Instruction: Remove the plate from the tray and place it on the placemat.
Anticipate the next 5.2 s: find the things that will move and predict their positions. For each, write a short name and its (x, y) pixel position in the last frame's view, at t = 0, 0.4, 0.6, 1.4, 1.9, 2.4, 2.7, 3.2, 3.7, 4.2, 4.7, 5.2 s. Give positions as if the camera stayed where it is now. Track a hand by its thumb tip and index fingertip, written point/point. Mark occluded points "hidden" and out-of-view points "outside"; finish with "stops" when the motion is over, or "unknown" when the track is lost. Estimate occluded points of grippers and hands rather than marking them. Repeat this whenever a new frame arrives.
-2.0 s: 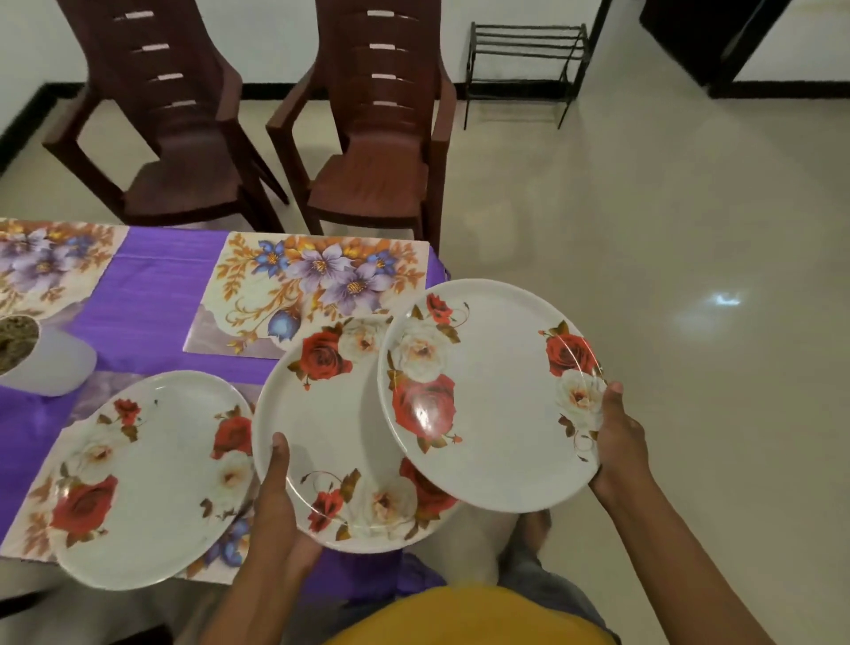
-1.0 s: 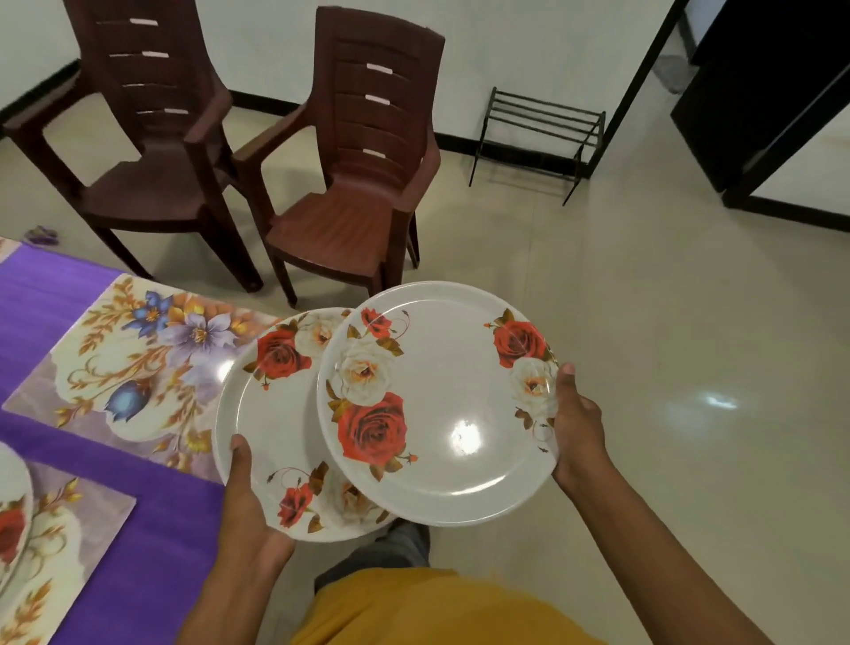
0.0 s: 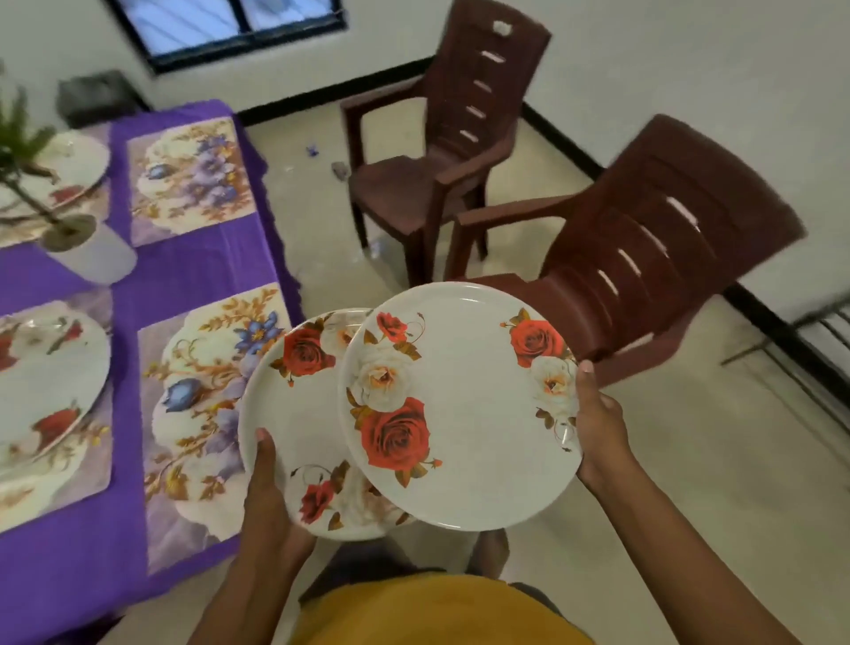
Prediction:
white plate with rose pattern: (462, 406) (374, 369) (330, 363) (248, 390) (248, 412) (252, 418) (251, 422) (250, 420) (248, 421) (233, 448) stops
white plate with rose pattern: (323, 426) (247, 450) (211, 461) outside outside outside outside (207, 644) (220, 613) (200, 481) (185, 368) (211, 248)
left hand: (272, 430)/(309, 417) (183, 483)/(221, 461) (136, 502)/(178, 488) outside outside outside outside outside outside (204, 585)/(200, 535) (146, 452)/(172, 421) (149, 313)/(173, 310)
right hand: (584, 363)/(548, 388) (443, 283)/(429, 316) (384, 272)/(376, 302) (192, 298)/(223, 325) (181, 327)/(200, 345) (201, 341)/(212, 338) (200, 344)/(210, 341) (211, 339)/(204, 332) (214, 338)/(209, 331) (176, 328)/(191, 330) (172, 276)/(175, 293) (208, 190)/(205, 198)

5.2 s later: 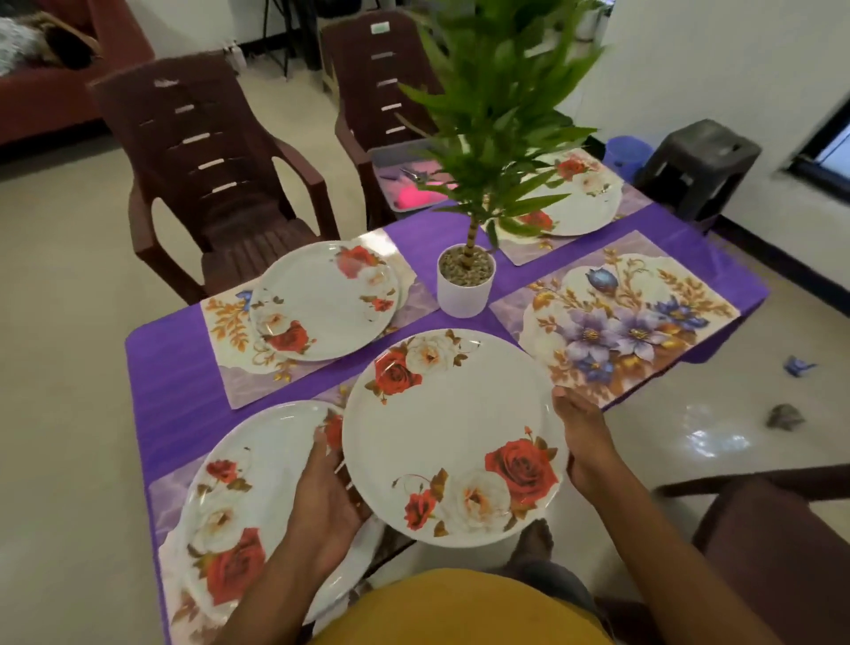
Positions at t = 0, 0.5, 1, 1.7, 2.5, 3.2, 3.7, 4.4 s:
white plate with rose pattern: (456, 436) (597, 386) (612, 336) (632, 299) (636, 289) (617, 323) (614, 323) (607, 325)
left hand: (327, 428)/(362, 428) (527, 382)/(533, 383) (591, 374)/(563, 352) (577, 267)/(569, 278) (640, 317)/(615, 308) (581, 334)/(588, 322) (596, 329)/(586, 320) (569, 354)/(564, 341)
right hand: (552, 389)/(540, 388) (689, 334)/(674, 339) (705, 306)/(695, 299) (700, 231)/(676, 253) (715, 266)/(694, 268) (683, 281)/(676, 279) (674, 287)/(669, 286) (677, 279)/(660, 270)

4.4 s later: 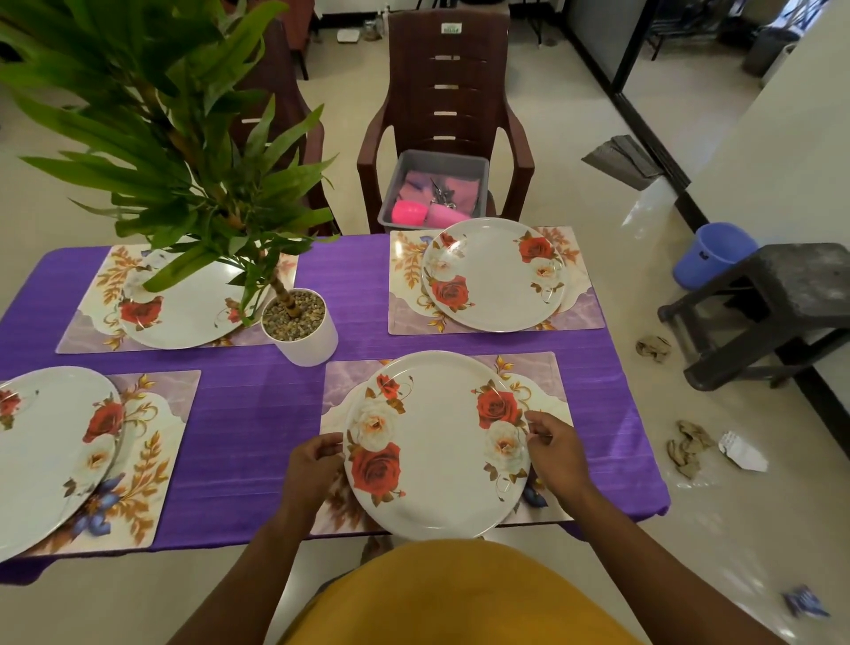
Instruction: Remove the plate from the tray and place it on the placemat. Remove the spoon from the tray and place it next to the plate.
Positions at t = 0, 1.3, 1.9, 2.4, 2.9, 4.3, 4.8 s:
left hand: (343, 458)/(348, 441) (331, 455)/(333, 436) (451, 427)/(465, 424) (687, 411)/(709, 406) (750, 354)/(768, 349) (603, 124)/(605, 119) (529, 117)/(529, 115)
right hand: (536, 436)/(530, 415) (526, 439)/(534, 418) (586, 432)/(586, 418) (798, 421)/(789, 409) outside/(849, 345) (616, 97)/(609, 99) (539, 89)/(535, 91)

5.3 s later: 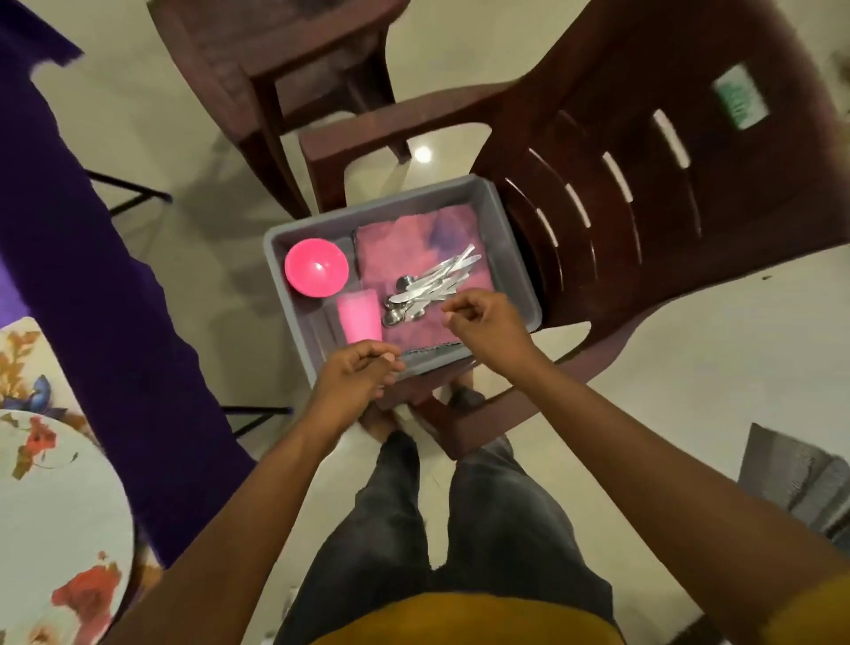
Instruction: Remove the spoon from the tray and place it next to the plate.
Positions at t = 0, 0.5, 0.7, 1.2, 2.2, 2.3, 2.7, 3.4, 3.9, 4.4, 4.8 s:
steel spoon: (428, 275) (410, 278) (408, 277) (395, 322) (385, 347) (391, 346) (393, 353) (392, 355) (395, 353) (395, 360) (392, 361)
steel spoon: hidden (418, 301) (418, 301) (411, 305) (394, 314) (394, 335) (396, 357) (394, 359) (397, 356) (396, 364) (394, 364)
steel spoon: hidden hidden hidden hidden hidden hidden (419, 305) (405, 330) (393, 351) (399, 361) (393, 362)
left hand: (387, 357)/(399, 354) (397, 327)/(404, 318) (392, 319)/(398, 312) (379, 304)/(378, 295) (363, 331)/(371, 323) (358, 325)/(377, 318) (380, 337)/(383, 324) (378, 337)/(382, 326) (360, 335)/(381, 328) (374, 338)/(379, 336) (346, 347)/(374, 335)
right hand: (447, 316)/(442, 310) (416, 285)/(400, 279) (410, 282)/(398, 283) (387, 302)/(380, 298) (376, 295)/(372, 293) (373, 309)/(366, 306) (427, 299)/(418, 296) (423, 317)/(414, 305) (382, 331)/(375, 336) (414, 304)/(400, 295) (414, 298)/(411, 295)

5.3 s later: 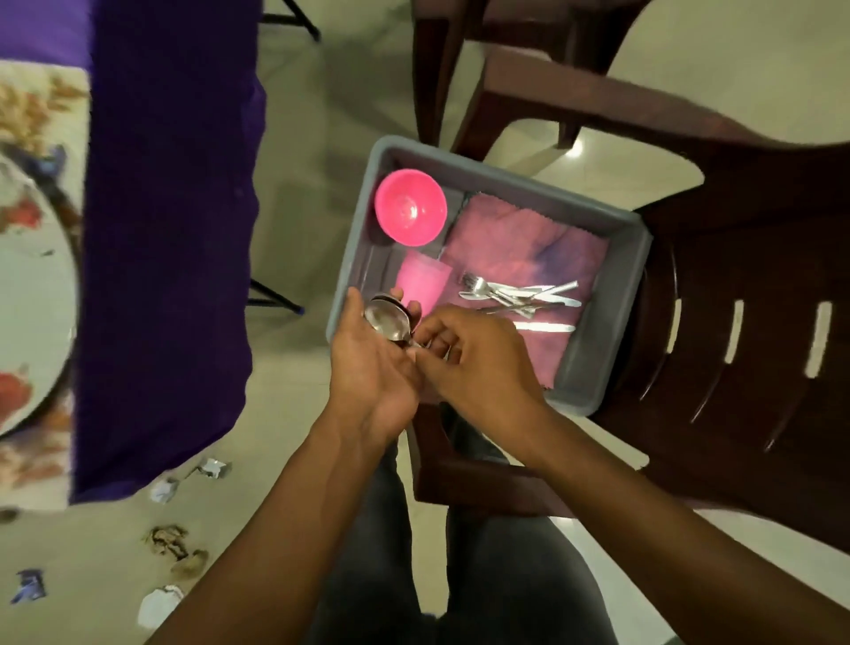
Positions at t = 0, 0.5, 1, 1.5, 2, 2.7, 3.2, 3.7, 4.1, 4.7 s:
steel spoon: (406, 339) (200, 435) outside outside outside outside outside outside outside outside
steel spoon: (409, 340) (175, 450) outside outside outside outside outside outside stops
left hand: (359, 290)/(406, 302) (158, 382)/(188, 362) outside outside outside outside outside outside outside outside
right hand: (415, 355)/(416, 343) (218, 466)/(223, 445) outside outside outside outside outside outside outside outside

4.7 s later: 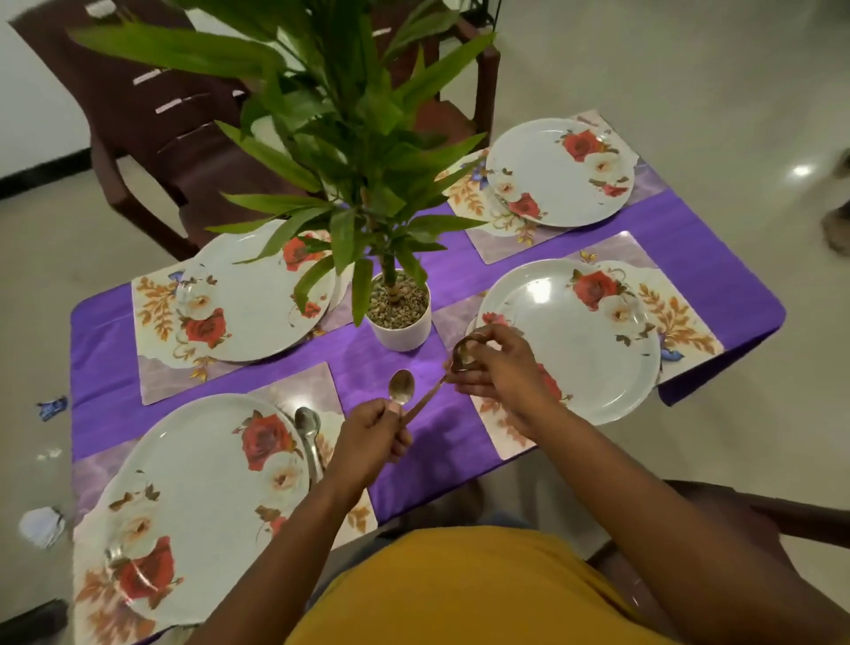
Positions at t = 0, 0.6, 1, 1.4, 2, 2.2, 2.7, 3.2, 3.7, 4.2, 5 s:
steel spoon: (396, 406) (480, 385) (562, 341) (579, 336) (577, 339) (576, 339) (575, 340) (583, 324) (683, 278) (799, 218) outside
steel spoon: (396, 406) (480, 385) (562, 341) (579, 336) (577, 339) (576, 339) (575, 340) (583, 324) (688, 274) (849, 217) outside
steel spoon: (441, 383) (576, 368) (666, 323) (654, 301) (648, 303) (647, 302) (646, 300) stops
left hand: (393, 404)/(405, 426) (473, 392)/(480, 411) (578, 353)/(561, 339) (597, 346)/(567, 316) (593, 348)/(558, 309) (591, 349)/(556, 309) (589, 349)/(556, 309) (598, 322)/(582, 324) (679, 281)/(688, 287) (802, 217)/(805, 224) outside
right hand: (466, 349)/(467, 344) (562, 369)/(579, 341) (654, 323)/(667, 317) (647, 304)/(659, 297) (649, 307)/(655, 303) (648, 307)/(653, 301) (650, 304)/(653, 299) (670, 295)/(669, 289) (694, 286)/(705, 289) outside outside

